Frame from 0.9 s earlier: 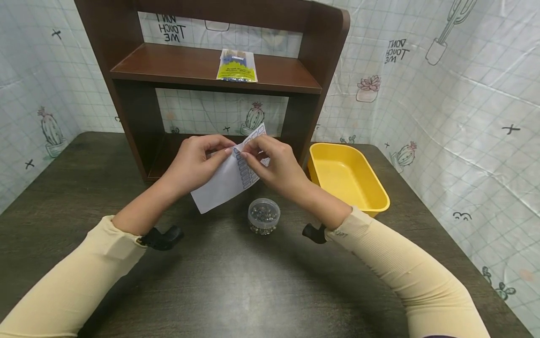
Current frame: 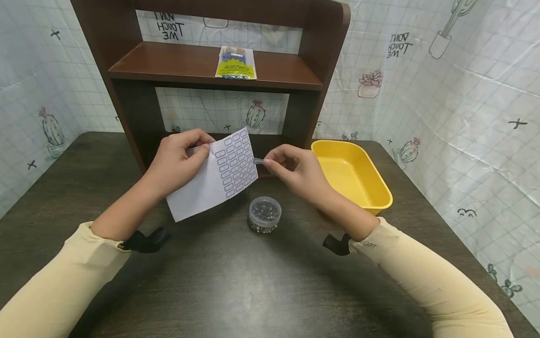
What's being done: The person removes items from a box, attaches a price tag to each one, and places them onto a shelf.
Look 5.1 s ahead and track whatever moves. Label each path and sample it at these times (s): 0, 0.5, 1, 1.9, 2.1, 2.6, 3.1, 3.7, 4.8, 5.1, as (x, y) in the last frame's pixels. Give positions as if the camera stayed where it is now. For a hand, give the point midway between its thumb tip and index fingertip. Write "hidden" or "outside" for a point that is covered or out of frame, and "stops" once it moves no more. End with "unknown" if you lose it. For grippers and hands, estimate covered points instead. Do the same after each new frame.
white sheet of blue-bordered labels: (213, 177) (200, 205) (191, 234) (195, 241) stops
small blue-bordered price sticker: (259, 161) (269, 175) (273, 183) (274, 199) (273, 208) (270, 225) (268, 231) stops
left hand: (223, 147) (211, 176) (203, 206) (222, 208) (246, 205) (273, 210) (273, 212) stops
right hand: (275, 165) (285, 178) (291, 186) (289, 203) (290, 211) (288, 226) (285, 232) (284, 232) (291, 224) (286, 212)

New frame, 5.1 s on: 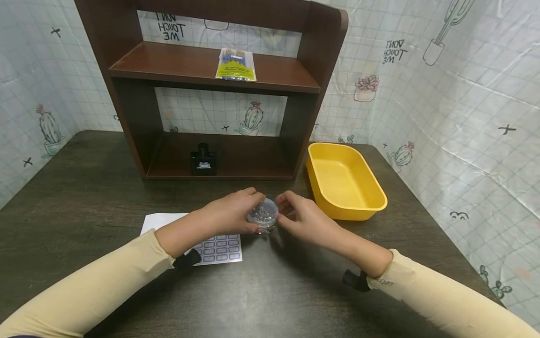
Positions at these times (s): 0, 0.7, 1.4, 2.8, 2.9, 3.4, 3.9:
small blue-bordered price sticker: (264, 231) (262, 231) (262, 230) (258, 172) stops
clear round container of metal pins: (263, 216) (263, 216) (261, 216) (258, 161) stops
left hand: (273, 215) (272, 215) (272, 215) (262, 159) (261, 156) (262, 153) (261, 157)
right hand: (283, 212) (274, 215) (275, 215) (272, 162) stops

